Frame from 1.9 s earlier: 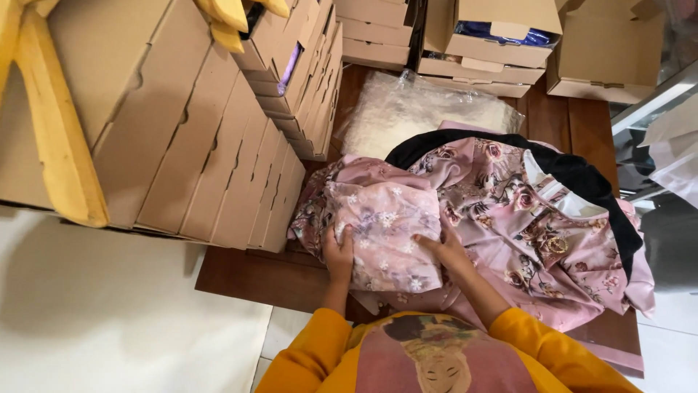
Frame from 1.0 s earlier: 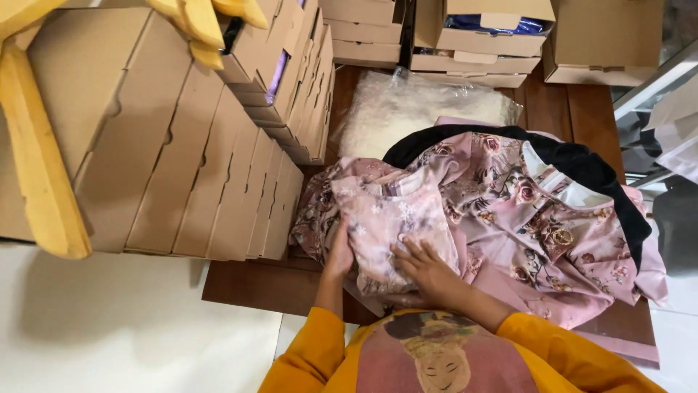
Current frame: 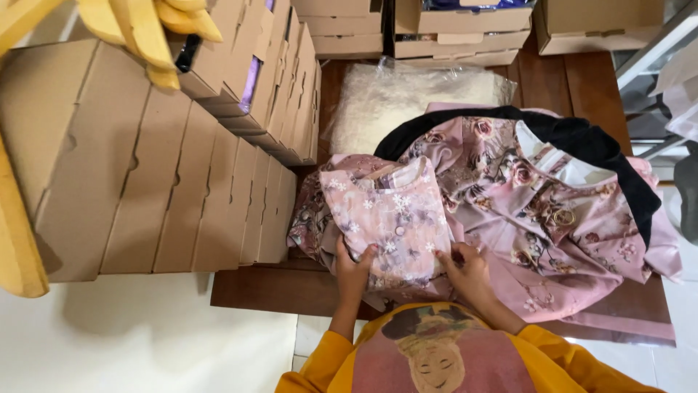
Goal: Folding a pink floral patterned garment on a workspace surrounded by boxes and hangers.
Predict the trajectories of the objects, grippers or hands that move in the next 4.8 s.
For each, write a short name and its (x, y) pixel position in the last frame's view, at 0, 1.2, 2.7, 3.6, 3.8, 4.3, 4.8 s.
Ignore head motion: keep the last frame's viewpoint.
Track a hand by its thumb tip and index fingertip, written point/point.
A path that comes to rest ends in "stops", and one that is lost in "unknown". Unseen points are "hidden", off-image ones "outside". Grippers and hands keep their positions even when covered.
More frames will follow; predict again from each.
folded light pink garment with small white flowers: (390, 222) (396, 233) (377, 98) stops
dusty pink satin dress with rose print: (513, 213) (513, 213) (489, 214) (511, 250) (488, 258) (527, 203) (465, 222)
left hand: (373, 247)/(345, 232) (374, 256)/(366, 240) (401, 223)/(387, 194) (531, 295)/(522, 250) (537, 292)/(526, 245) (451, 269)/(451, 229) (452, 259)/(458, 217)
right hand: (440, 253)/(450, 257) (432, 235)/(437, 228) (552, 197)/(566, 185) (564, 263)/(558, 252) (538, 295)/(541, 228) outside (496, 273)/(512, 214)

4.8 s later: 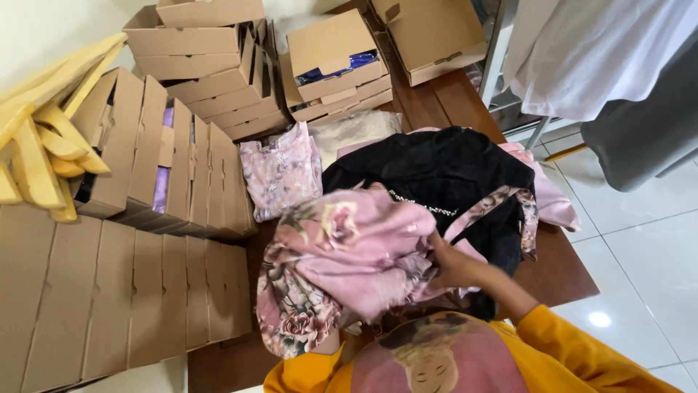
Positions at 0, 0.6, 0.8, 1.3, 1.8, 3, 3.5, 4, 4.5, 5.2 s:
dusty pink satin dress with rose print: (349, 262) (359, 215) (390, 193) (399, 216) (384, 243) (308, 225) (309, 219) (352, 185) (366, 160) (401, 217)
left hand: (369, 295)/(367, 253) (330, 274)/(333, 232) (326, 259)/(332, 218) (366, 253)/(378, 198) (374, 262)/(396, 180) (275, 275)/(285, 225) (231, 304)/(239, 246) (219, 277)/(226, 224) (245, 227)/(249, 186) (247, 220)/(248, 188)
right hand: (422, 291)/(419, 231) (412, 139)/(418, 105) (462, 92)/(463, 70) (397, 260)/(358, 241) (410, 221)/(392, 184) (473, 255)/(472, 200) (341, 285)/(338, 244) (464, 41)/(463, 25) outside (562, 160)/(553, 142)

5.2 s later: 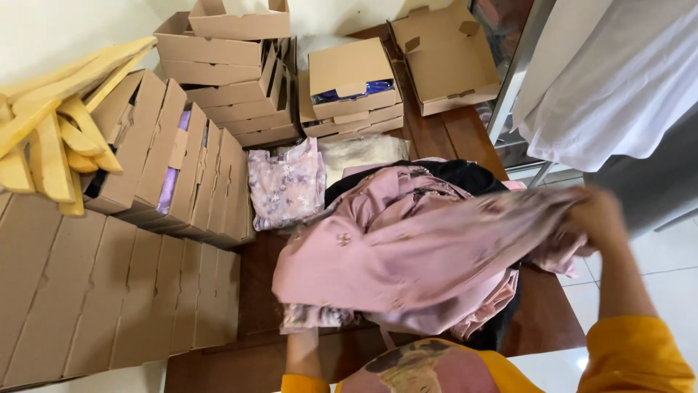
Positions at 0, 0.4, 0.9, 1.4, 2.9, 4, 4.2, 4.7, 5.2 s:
dusty pink satin dress with rose print: (409, 251) (420, 241) (404, 243) (430, 229) (423, 255) (433, 218) (423, 224) (436, 235) (439, 230)
left hand: (258, 237)/(261, 203) (282, 241)/(283, 209) (263, 243)/(264, 214) (284, 256)/(282, 227) (280, 244)/(272, 223) (279, 278)/(264, 262) (276, 285)/(262, 269) (357, 249)/(336, 234) (371, 269)/(341, 248)
right hand: (575, 215)/(568, 196) (473, 270)/(469, 218) (604, 194)/(602, 194) (460, 258)/(436, 244) (506, 212)/(491, 194) (380, 289)/(368, 242) (407, 261)/(404, 248) (650, 263)/(654, 256) (461, 221)/(456, 195)

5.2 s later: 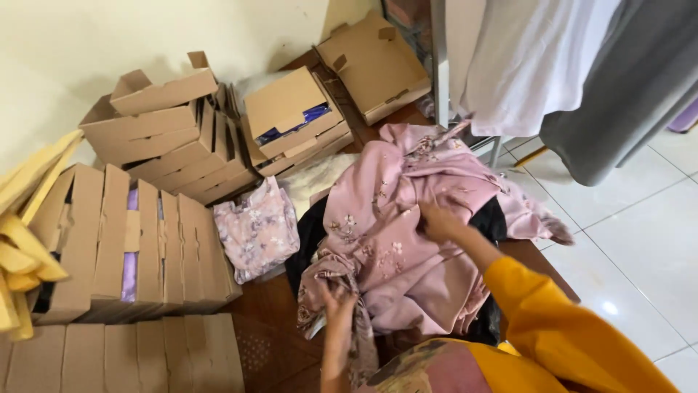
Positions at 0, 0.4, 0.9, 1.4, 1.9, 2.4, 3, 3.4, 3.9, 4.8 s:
dusty pink satin dress with rose print: (404, 235) (393, 238) (380, 245) (385, 240) (382, 251) (370, 258) (373, 259) (393, 239) (408, 232) (418, 227)
left hand: (350, 294)/(317, 281) (349, 297)/(322, 273) (360, 318)/(318, 284) (309, 305)/(306, 294) (294, 327)/(289, 312) (319, 346)/(312, 320) (256, 322)/(235, 312) (406, 299)/(402, 272) (437, 318)/(427, 309) (404, 332)/(405, 329)
right hand: (421, 220)/(408, 197) (419, 268)/(405, 239) (388, 266)/(357, 242) (398, 272)/(389, 248) (481, 218)/(480, 215) (356, 331)/(342, 316) (363, 378)/(339, 362) (475, 278)/(461, 250) (489, 244)/(482, 212) (515, 251)/(509, 229)

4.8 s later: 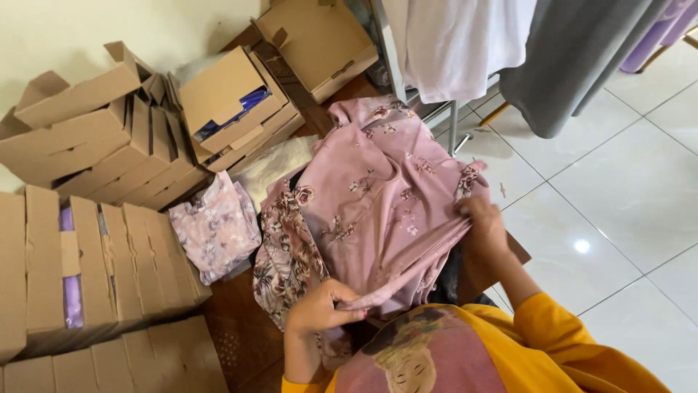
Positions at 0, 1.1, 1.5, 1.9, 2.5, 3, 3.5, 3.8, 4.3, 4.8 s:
dusty pink satin dress with rose print: (371, 213) (345, 215) (355, 217) (375, 220) (372, 228) (362, 232) (340, 243) (331, 245) (320, 252) (310, 242)
left hand: (362, 319)/(363, 315) (337, 287)/(293, 256) (319, 295)/(327, 262) (324, 299)/(346, 280) (323, 308)/(315, 282) (341, 355)/(312, 341) outside/(290, 379) (296, 380)/(291, 375) (301, 383)/(278, 372) (310, 385)/(294, 373)
right hand: (468, 223)/(461, 203) (441, 156)/(449, 168) (505, 137)/(501, 151) (552, 196)/(557, 208) (395, 229)/(388, 214) (321, 266)/(330, 256) (312, 282)/(319, 276) (290, 265)/(287, 257) (270, 278)/(262, 276) (238, 263)/(228, 258)

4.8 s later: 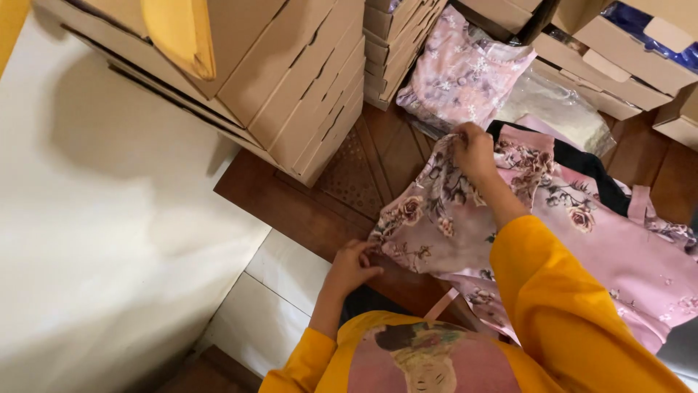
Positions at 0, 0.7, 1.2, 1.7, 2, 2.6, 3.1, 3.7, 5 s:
dusty pink satin dress with rose print: (540, 229) (525, 250) (533, 247) (531, 247) (539, 251) (535, 246) (528, 258) (563, 269) (543, 269)
left hand: (383, 274)/(376, 248) (390, 242)/(390, 237) (387, 233)/(381, 225) (377, 220)/(372, 211) (371, 221)/(368, 213) (426, 260)/(429, 257) (392, 207)/(396, 204) (461, 277)/(478, 236) (404, 260)/(418, 237)
right hand: (455, 141)/(457, 127) (520, 184)/(530, 186) (558, 161)/(558, 157) (576, 177)/(579, 165) (610, 186)/(627, 176) (563, 193)/(576, 174) (650, 335)/(621, 315) outside (614, 322)/(616, 311)

